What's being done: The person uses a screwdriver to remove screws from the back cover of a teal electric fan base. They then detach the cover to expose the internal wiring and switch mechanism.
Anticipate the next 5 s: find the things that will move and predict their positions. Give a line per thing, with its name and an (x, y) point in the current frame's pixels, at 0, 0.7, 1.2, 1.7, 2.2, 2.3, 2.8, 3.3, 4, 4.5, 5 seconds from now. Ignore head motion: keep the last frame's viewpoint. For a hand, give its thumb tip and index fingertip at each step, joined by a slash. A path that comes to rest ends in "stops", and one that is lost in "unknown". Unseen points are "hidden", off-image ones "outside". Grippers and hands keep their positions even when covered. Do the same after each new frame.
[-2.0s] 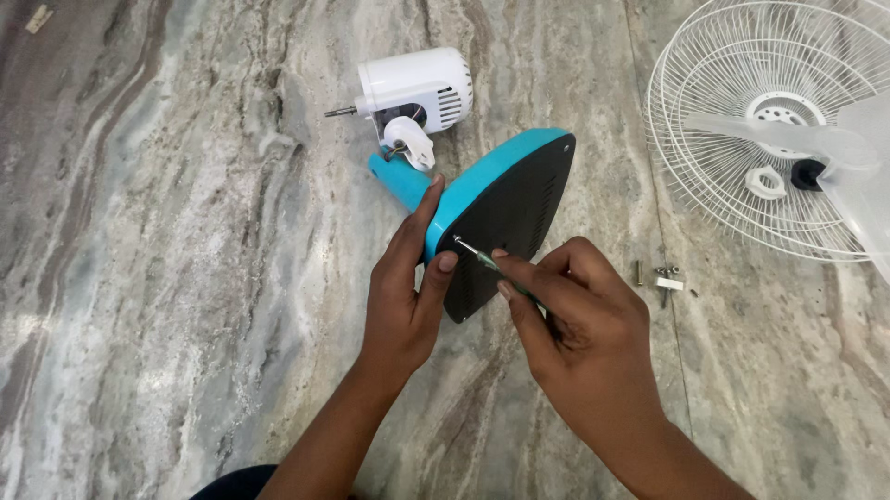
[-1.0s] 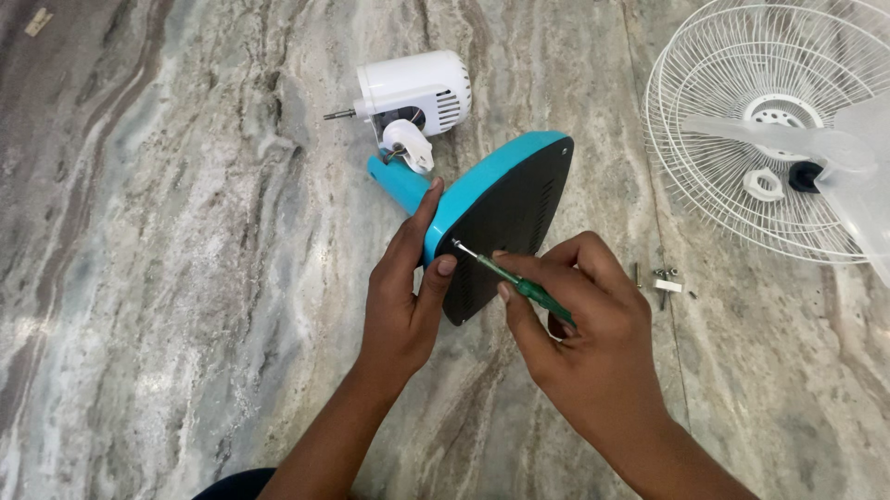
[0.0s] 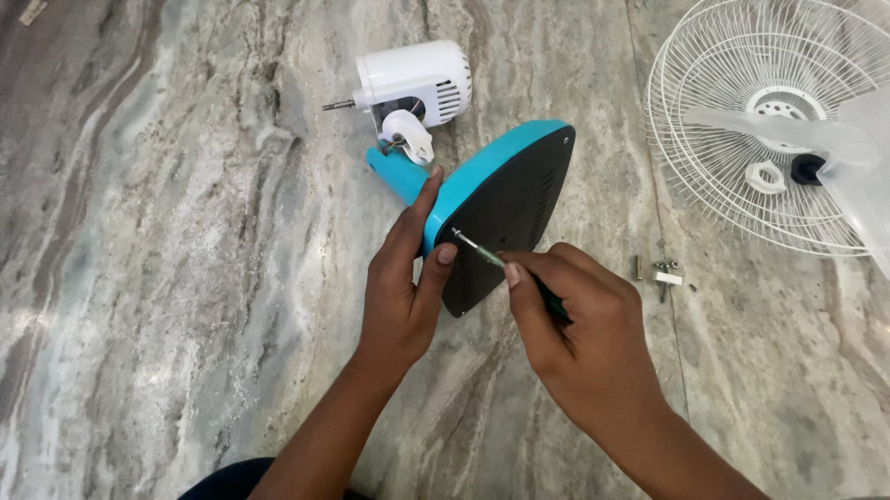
small silver screw: (455, 232) (457, 253) (463, 244) (458, 228) stops
left hand: (452, 240)/(435, 174) (452, 257)/(421, 193) (454, 252)/(448, 229) (455, 246)/(429, 205) (452, 247)/(432, 220) (450, 248)/(431, 218) (450, 248)/(433, 221) (452, 250)/(435, 222) (450, 251)/(433, 221) (449, 252)/(435, 222) (448, 249)/(452, 222)
right hand: (508, 275)/(500, 262) (500, 296)/(504, 263) (507, 288)/(502, 259) (507, 278)/(504, 256) (504, 276)/(496, 251) (503, 277)/(498, 255) (501, 279)/(495, 257) (498, 284)/(498, 252) (499, 285)/(497, 261) (496, 293)/(490, 261) (499, 280)/(496, 271)

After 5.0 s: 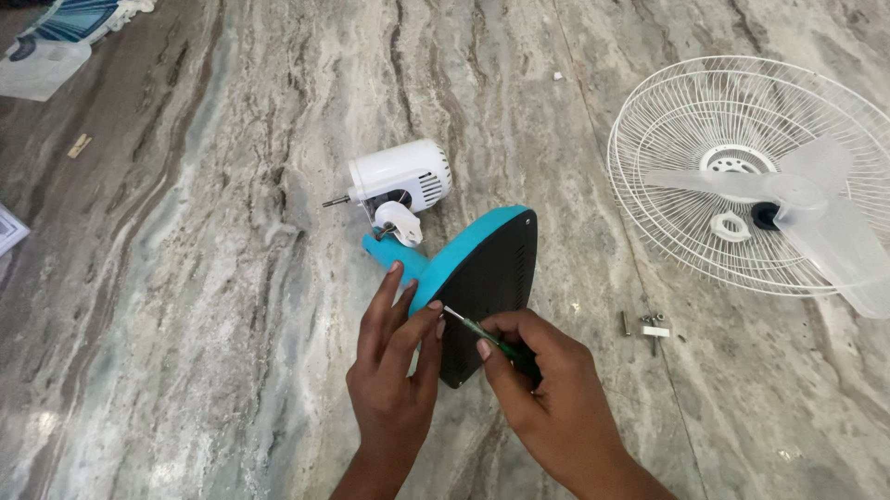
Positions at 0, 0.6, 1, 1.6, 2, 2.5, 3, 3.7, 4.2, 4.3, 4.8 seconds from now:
green-handled screwdriver: (485, 335) (492, 331) (494, 329) (504, 330) (596, 315) (728, 361) (691, 339) (584, 256) (546, 252) (541, 254) (541, 259)
teal fan base with black cover: (474, 283) (471, 286) (465, 292) (461, 291) (461, 306) (470, 309) (468, 309) (436, 294) (423, 300) stops
small silver screw: (442, 308) (443, 318) (445, 322) (473, 334) hidden hidden hidden hidden hidden hidden hidden
small silver screw: (527, 221) (527, 221) (527, 221) (527, 221) (527, 221) (527, 221) (527, 221) (527, 221) (527, 221) (478, 219) (476, 221)
left hand: (436, 326)/(436, 302) (438, 324)/(437, 312) (441, 329)/(434, 323) (465, 333)/(458, 334) (471, 340)/(455, 299) (465, 340)/(445, 296) (458, 340)/(437, 299) (416, 310)/(405, 306) (401, 313)/(389, 307) stops
right hand: (483, 351)/(481, 342) (489, 343)/(486, 333) (489, 342)/(488, 334) (474, 345)/(474, 331) (578, 329)/(574, 322) (706, 375)/(703, 374) (672, 354)/(671, 349) (589, 257)/(583, 244) (560, 270)/(554, 245) (558, 266)/(553, 246) (565, 263)/(558, 254)

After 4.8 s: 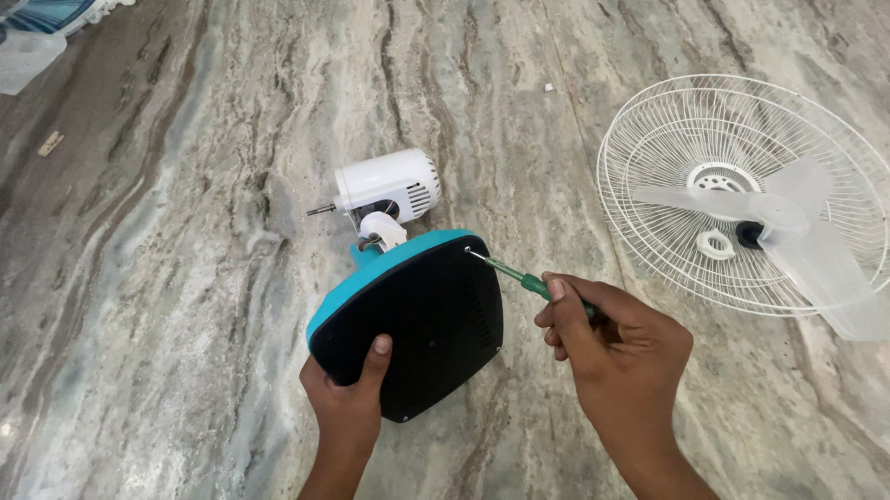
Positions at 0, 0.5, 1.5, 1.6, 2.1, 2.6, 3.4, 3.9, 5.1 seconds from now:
green-handled screwdriver: (531, 283) (525, 290) (530, 286) (532, 283) (541, 297) (498, 315) (489, 306) (495, 312) (505, 313)
teal fan base with black cover: (406, 319) (407, 321) (409, 325) (409, 324) (433, 325) (430, 334) stops
small silver screw: (467, 249) (470, 252) (476, 257) (475, 254) (501, 266) (465, 285) stops
left hand: (384, 337)/(372, 329) (386, 337)/(376, 331) (388, 342)/(378, 338) (387, 343)/(376, 337) (419, 340)/(394, 317) (446, 314)/(453, 251) (443, 321)/(452, 258) stops
right hand: (556, 289)/(549, 278) (536, 305)/(540, 281) (549, 306)/(542, 287) (548, 304)/(544, 288) (534, 296)/(529, 293) (502, 317)/(480, 322) (516, 343)/(497, 294) (504, 332)/(496, 307) (497, 325)/(496, 304)

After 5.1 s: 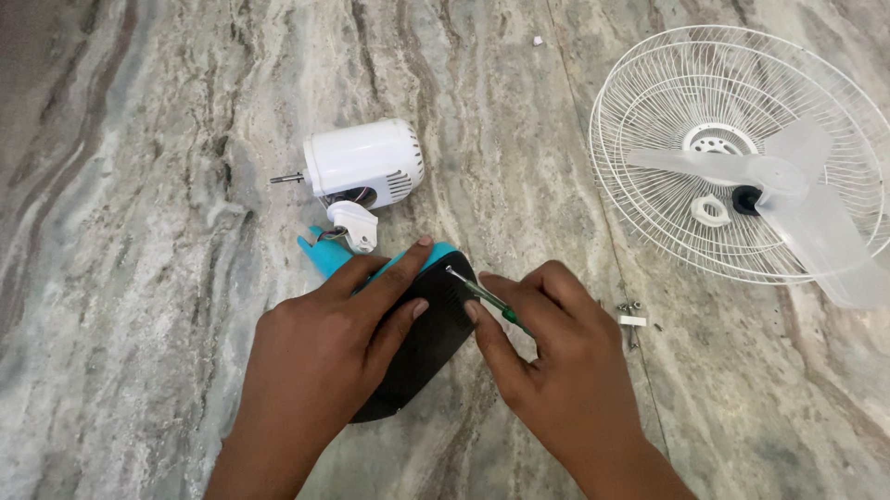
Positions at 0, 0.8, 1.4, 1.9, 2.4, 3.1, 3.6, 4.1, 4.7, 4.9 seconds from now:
green-handled screwdriver: (491, 299) (487, 296) (475, 284) (477, 288) (481, 288) (504, 286) (511, 287) (521, 288) (510, 286) (507, 296)
teal fan base with black cover: (405, 328) (406, 327) (407, 327) (405, 326) (406, 325) (403, 328) (414, 322) stops
small silver screw: (448, 268) (447, 267) (445, 264) (445, 264) (447, 262) (456, 251) (461, 243) stops
left hand: (417, 307)/(427, 236) (419, 306)/(426, 242) (417, 303)/(422, 237) (417, 302)/(422, 240) (418, 303)/(423, 236) (443, 324)/(422, 239) stops
right hand: (482, 312)/(480, 288) (484, 310)/(485, 283) (490, 304)/(482, 284) (487, 303)/(484, 280) (491, 304)/(485, 285) (507, 292)/(499, 285) (509, 296)/(500, 275) (520, 297)/(509, 272) (525, 301)/(510, 279) (516, 308)/(500, 284)

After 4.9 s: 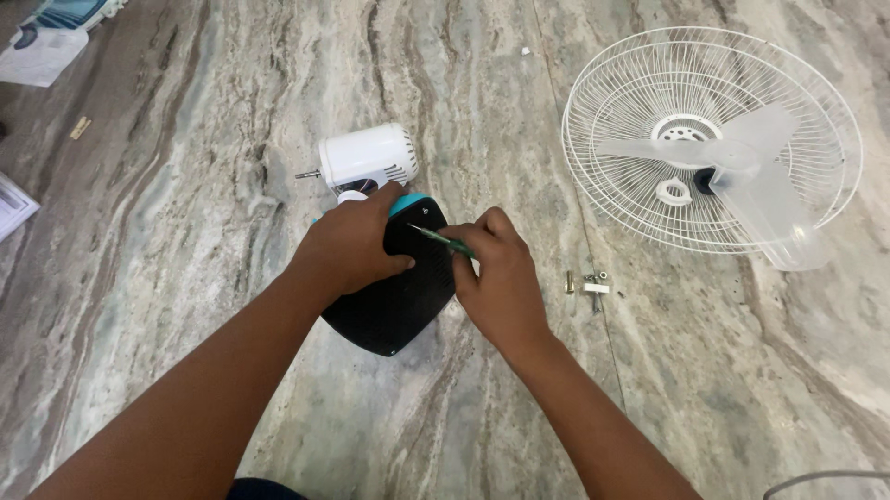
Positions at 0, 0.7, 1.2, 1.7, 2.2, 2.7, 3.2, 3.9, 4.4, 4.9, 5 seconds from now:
green-handled screwdriver: (446, 242) (467, 235) (462, 234) stops
right hand: (454, 251)/(441, 232) (460, 235)/(459, 240) (462, 233)/(451, 242) (461, 231)/(459, 235) (453, 235)/(452, 223) stops

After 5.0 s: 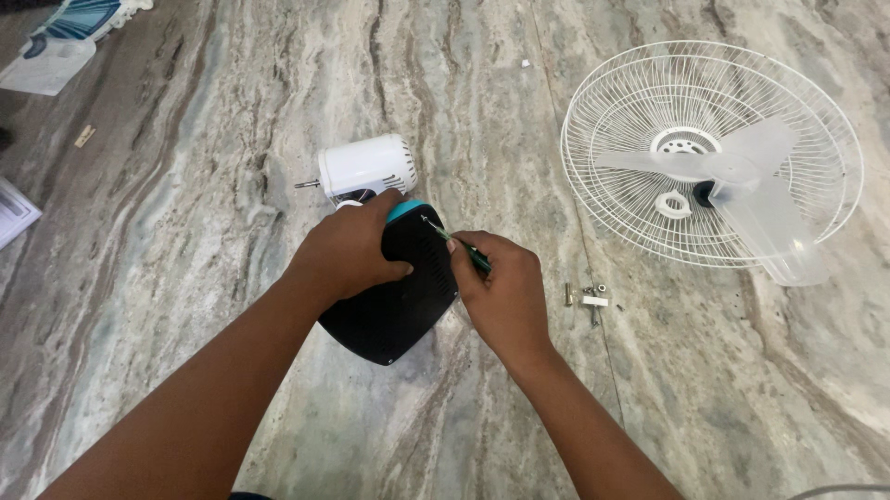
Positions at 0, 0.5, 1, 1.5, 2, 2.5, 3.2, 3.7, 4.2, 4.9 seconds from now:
green-handled screwdriver: (460, 246) (459, 247) (459, 243) (459, 246) (452, 255) (467, 227) (696, 248) (576, 247) (534, 244) (531, 261)
teal fan base with black cover: (388, 282) (387, 282) (388, 282) (386, 285) (386, 287) (389, 290) (446, 331) (463, 346) (463, 332) (464, 333)
small silver screw: (424, 217) (423, 218) (423, 217) (423, 220) (419, 226) (419, 226) (419, 226) (419, 226) (510, 265) (508, 266)
left hand: (406, 276)/(396, 206) (406, 276)/(396, 206) (406, 276)/(397, 208) (405, 277)/(396, 212) (404, 278)/(396, 208) (406, 289)/(392, 216) (469, 332)/(459, 263) (507, 319)/(474, 270) (503, 305)/(470, 275) (501, 305)/(472, 272)
right hand: (452, 245)/(452, 240) (448, 244)/(449, 237) (452, 245)/(451, 232) (449, 247)/(446, 230) (446, 257)/(440, 236) (468, 233)/(460, 233) (689, 255)/(689, 238) (583, 253)/(567, 238) (511, 286)/(523, 260) (514, 281)/(519, 269)

